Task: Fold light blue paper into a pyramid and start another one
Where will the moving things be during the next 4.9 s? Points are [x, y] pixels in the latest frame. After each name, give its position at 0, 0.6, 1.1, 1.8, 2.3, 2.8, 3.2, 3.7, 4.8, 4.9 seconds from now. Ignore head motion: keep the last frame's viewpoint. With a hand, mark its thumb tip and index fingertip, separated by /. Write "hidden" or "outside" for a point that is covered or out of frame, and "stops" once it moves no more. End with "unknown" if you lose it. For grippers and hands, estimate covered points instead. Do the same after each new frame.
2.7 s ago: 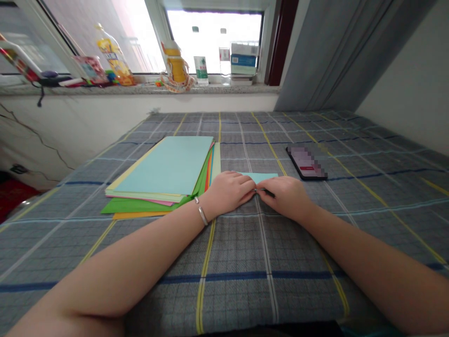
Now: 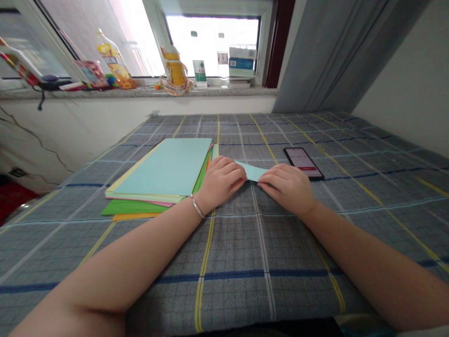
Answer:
left hand: [247, 178]/[244, 179] [251, 182]/[248, 183] [242, 176]/[239, 177] [243, 178]/[239, 173] [242, 176]/[234, 177] [233, 173]/[229, 174] [238, 186]/[227, 185] [236, 182]/[229, 175] [244, 193]/[245, 192] [247, 202]/[246, 194]
right hand: [259, 184]/[261, 183] [260, 184]/[260, 187] [270, 178]/[270, 182] [274, 177]/[272, 180] [275, 175]/[274, 179] [282, 170]/[282, 172] [284, 174]/[283, 174] [269, 183]/[269, 169] [283, 178]/[278, 178] [284, 181]/[275, 181]

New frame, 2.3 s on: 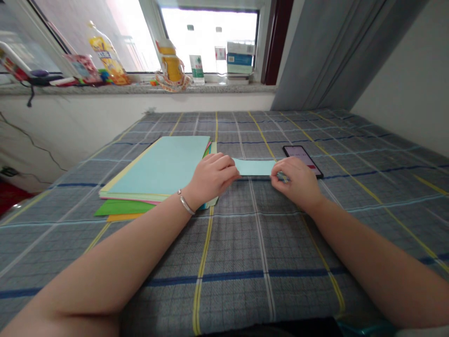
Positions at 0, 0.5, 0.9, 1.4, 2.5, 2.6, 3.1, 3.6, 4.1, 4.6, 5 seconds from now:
small light blue paper sheet: [253, 168] [250, 164] [250, 172] [250, 176] [256, 175] [255, 176] [256, 177] [253, 177] stops
left hand: [240, 174]/[232, 176] [231, 172]/[227, 173] [236, 185]/[226, 184] [235, 181]/[227, 174] [243, 192]/[244, 191] [246, 201]/[245, 193] [235, 175]/[241, 172] [233, 169]/[236, 162] [233, 167]/[231, 151] [236, 172]/[234, 156] [233, 172]/[232, 157]
right hand: [275, 173]/[273, 178] [282, 168]/[281, 171] [283, 172]/[282, 173] [268, 181]/[268, 168] [282, 176]/[277, 177] [284, 180]/[274, 180] [280, 188]/[272, 186] [263, 203]/[250, 194] [272, 203]/[262, 208] [269, 215]/[250, 203] [264, 208]/[256, 208]

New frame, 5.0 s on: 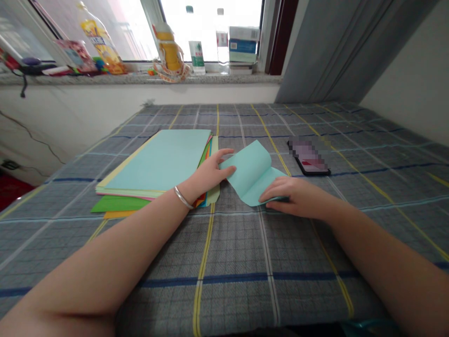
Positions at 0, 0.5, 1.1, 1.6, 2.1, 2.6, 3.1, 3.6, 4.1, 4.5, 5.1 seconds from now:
left hand: [235, 168]/[234, 152] [240, 191]/[246, 186] [245, 196]/[244, 198] [243, 197]/[251, 195] [243, 198]/[250, 198] [241, 199]/[250, 200] [242, 201]/[250, 199] [240, 197]/[247, 200] [243, 197]/[249, 197] [242, 200]/[245, 201] [240, 194]/[241, 197]
right hand: [269, 206]/[260, 206] [261, 189]/[271, 193] [262, 180]/[273, 185] [265, 180]/[271, 185] stops

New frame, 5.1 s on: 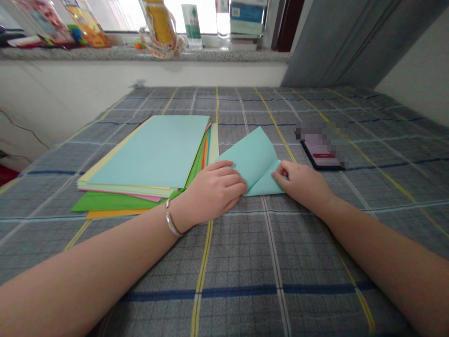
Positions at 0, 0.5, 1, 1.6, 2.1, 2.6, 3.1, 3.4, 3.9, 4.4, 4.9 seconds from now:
left hand: [245, 192]/[245, 194] [250, 201]/[254, 199] [251, 202]/[262, 192] [251, 201]/[263, 193] [250, 201]/[260, 195] [240, 203]/[250, 203] [247, 203]/[256, 199] [245, 202]/[254, 200] [247, 204]/[250, 201] [248, 205]/[261, 196] [251, 205]/[263, 198]
right hand: [275, 174]/[281, 179] [275, 173]/[281, 178] [274, 174]/[280, 178] [275, 172]/[280, 176] [267, 185]/[262, 187] [264, 191]/[268, 189] [264, 190]/[267, 188] [265, 195]/[262, 193] [267, 198]/[262, 198] [274, 201]/[266, 198] [289, 202]/[277, 199]

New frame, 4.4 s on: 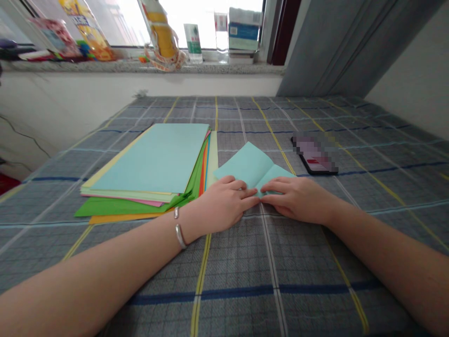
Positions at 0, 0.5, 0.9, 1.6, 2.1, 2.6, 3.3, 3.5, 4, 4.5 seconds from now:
left hand: [246, 209]/[258, 201] [249, 209]/[260, 203] [248, 208]/[258, 203] [235, 206]/[250, 207] [240, 207]/[245, 208] [246, 203]/[247, 198] [259, 203]/[250, 200] [259, 196]/[249, 195] [257, 188]/[248, 190] [251, 184]/[247, 187]
right hand: [271, 205]/[262, 203] [284, 206]/[274, 203] [299, 204]/[286, 203] [312, 203]/[299, 201] [315, 200]/[302, 202] [313, 193]/[304, 188] [260, 195]/[263, 197] [264, 190]/[267, 194] [265, 186]/[266, 191] [292, 178]/[289, 180]

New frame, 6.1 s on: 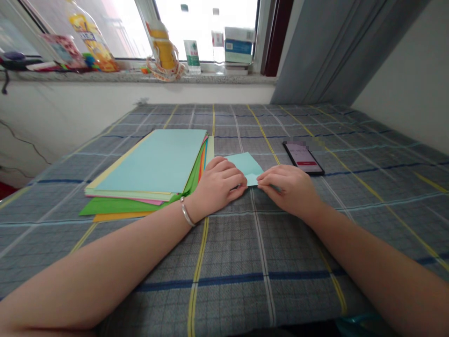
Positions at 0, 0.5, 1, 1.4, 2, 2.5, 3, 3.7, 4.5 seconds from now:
small light blue paper sheet: [247, 169] [249, 169] [247, 171] [250, 169] [253, 166] [249, 168] [264, 145] [246, 155] [257, 179]
left hand: [248, 185]/[243, 187] [243, 184]/[240, 183] [248, 186]/[243, 189] [244, 184]/[240, 186] [238, 182]/[235, 184] [242, 183]/[246, 178] [232, 167]/[234, 171] [228, 160]/[230, 162] [235, 172]/[238, 170]
right hand: [261, 185]/[260, 189] [269, 181]/[268, 184] [258, 188]/[257, 192] [272, 181]/[273, 185] [290, 168]/[289, 172] [274, 180]/[270, 182] [275, 169]/[285, 141] [267, 170]/[265, 158] [276, 185]/[279, 181]

